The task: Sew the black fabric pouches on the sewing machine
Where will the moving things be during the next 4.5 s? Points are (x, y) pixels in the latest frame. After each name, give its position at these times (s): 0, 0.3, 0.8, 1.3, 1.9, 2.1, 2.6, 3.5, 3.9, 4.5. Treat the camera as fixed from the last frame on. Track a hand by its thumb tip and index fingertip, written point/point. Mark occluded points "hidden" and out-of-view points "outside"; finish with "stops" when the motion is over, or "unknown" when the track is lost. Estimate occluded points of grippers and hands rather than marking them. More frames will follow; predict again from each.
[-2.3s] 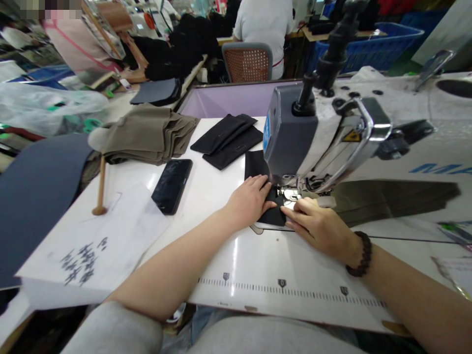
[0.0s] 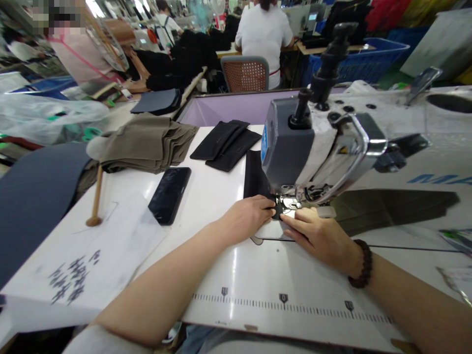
black fabric pouch: (260, 186) (260, 185) (260, 185) (260, 184) (261, 185) (259, 184) (258, 182) (257, 176) (256, 176) (234, 215)
left hand: (274, 218)/(274, 217) (275, 218)/(274, 217) (277, 214)/(274, 216) (276, 212)/(276, 216) (278, 218)/(277, 221) (277, 221)/(277, 222) (275, 216)/(275, 218) (273, 209)/(275, 210) (272, 206)/(272, 203) (270, 249)/(271, 234)

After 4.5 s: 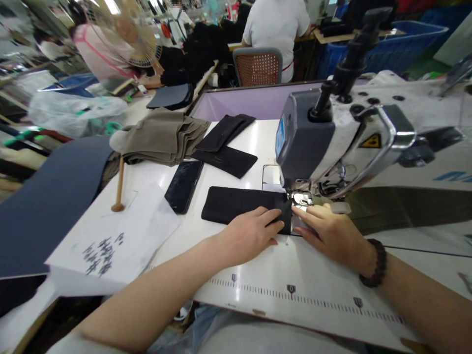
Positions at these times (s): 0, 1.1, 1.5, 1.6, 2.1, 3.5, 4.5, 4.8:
black fabric pouch: (245, 207) (248, 204) (248, 193) (248, 191) (248, 183) (269, 236) (272, 194) (272, 193)
left hand: (279, 242)/(280, 228) (282, 230)/(287, 225) (279, 219)/(286, 212) (280, 216)/(286, 210) (280, 204)/(284, 201) (261, 243)/(271, 230) (285, 211)/(283, 193) (285, 210)/(282, 192)
right hand: (299, 227)/(293, 210) (296, 237)/(294, 228) (295, 226)/(292, 213) (295, 225)/(292, 210) (295, 225)/(292, 210) (296, 227)/(293, 213) (294, 228)/(288, 217) (294, 226)/(288, 215)

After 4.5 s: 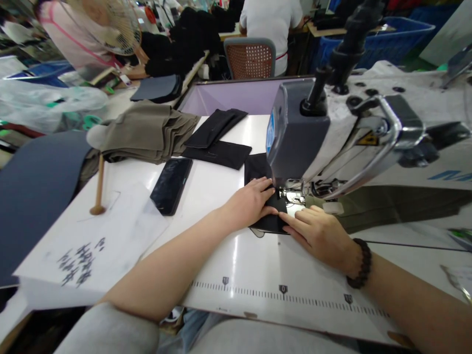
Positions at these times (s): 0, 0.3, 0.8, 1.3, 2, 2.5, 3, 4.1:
black fabric pouch: (264, 193) (264, 191) (264, 190) (264, 188) (263, 182) (261, 173) (260, 167) (239, 211)
left hand: (277, 210)/(275, 191) (278, 209)/(275, 191) (277, 207)/(274, 192) (276, 206)/(274, 193) (277, 218)/(276, 217) (275, 207)/(278, 204) (274, 202)/(275, 199) (275, 240)/(276, 236)
right hand: (286, 228)/(280, 216) (286, 226)/(280, 214) (285, 225)/(280, 212) (285, 223)/(280, 211) (288, 230)/(283, 219) (285, 222)/(282, 206) (285, 221)/(282, 206) (288, 246)/(285, 239)

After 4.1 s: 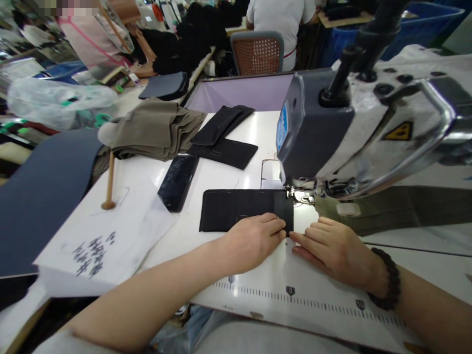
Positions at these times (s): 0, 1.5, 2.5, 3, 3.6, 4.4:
black fabric pouch: (246, 209) (246, 179) (247, 143) stops
black pouch with olive side: (407, 207) (407, 207) (407, 207) (407, 207) (377, 246) (324, 312)
left hand: (283, 241)/(283, 236) (281, 199)/(284, 197) (266, 203)/(270, 198) (261, 294)/(278, 287) (265, 304)/(283, 293) (273, 285)/(289, 289)
right hand: (297, 247)/(292, 239) (295, 228)/(291, 212) (330, 228)/(323, 223) (369, 214)/(370, 212) unknown

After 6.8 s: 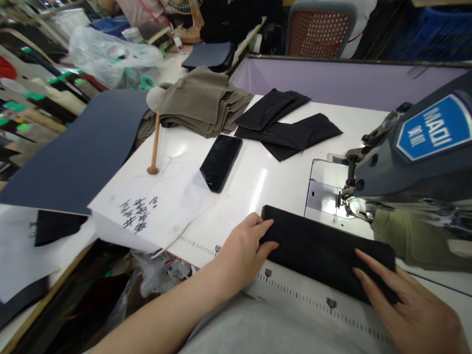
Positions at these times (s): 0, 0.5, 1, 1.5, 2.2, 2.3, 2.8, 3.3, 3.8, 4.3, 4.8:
black pouch with olive side: (324, 252) (323, 250) (321, 248) (319, 245) (322, 250) (324, 250) (320, 248) (321, 249) (318, 250) (320, 252) (312, 226)
left hand: (274, 242)/(277, 222) (273, 239)/(276, 221) (274, 237)/(276, 221) (276, 236)/(275, 221) (271, 227)/(272, 223) (275, 226)/(275, 224) (310, 248)/(317, 236) (333, 267)/(326, 244) (327, 269)/(328, 239) (286, 256)/(287, 216) (301, 228)/(295, 201)
right hand: (362, 277)/(357, 253) (363, 270)/(359, 250) (366, 266)/(358, 247) (364, 262)/(356, 245) (363, 263)/(357, 247) (362, 263)/(356, 246) (358, 264)/(360, 247) (357, 271)/(333, 247) (337, 269)/(330, 242) (333, 270)/(330, 240) (337, 259)/(329, 238)

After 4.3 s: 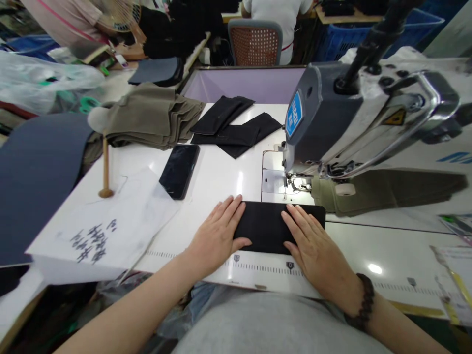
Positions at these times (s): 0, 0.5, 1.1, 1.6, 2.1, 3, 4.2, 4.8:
black pouch with olive side: (273, 227) (261, 206) (272, 181) (274, 177) (275, 177) (274, 177) (270, 159) (269, 156)
left hand: (251, 240)/(246, 206) (257, 212)/(250, 191) (284, 199)/(279, 181) (284, 194)/(281, 176) (283, 194)/(283, 174) (282, 210)/(282, 210) (283, 192)/(283, 192) (281, 189)/(283, 186)
right hand: (288, 240)/(282, 215) (286, 229)/(280, 214) (304, 216)/(292, 216) (298, 212)/(292, 206) (297, 210)/(291, 204) (297, 218)/(290, 213) (292, 204)/(287, 191) (292, 204)/(287, 191)

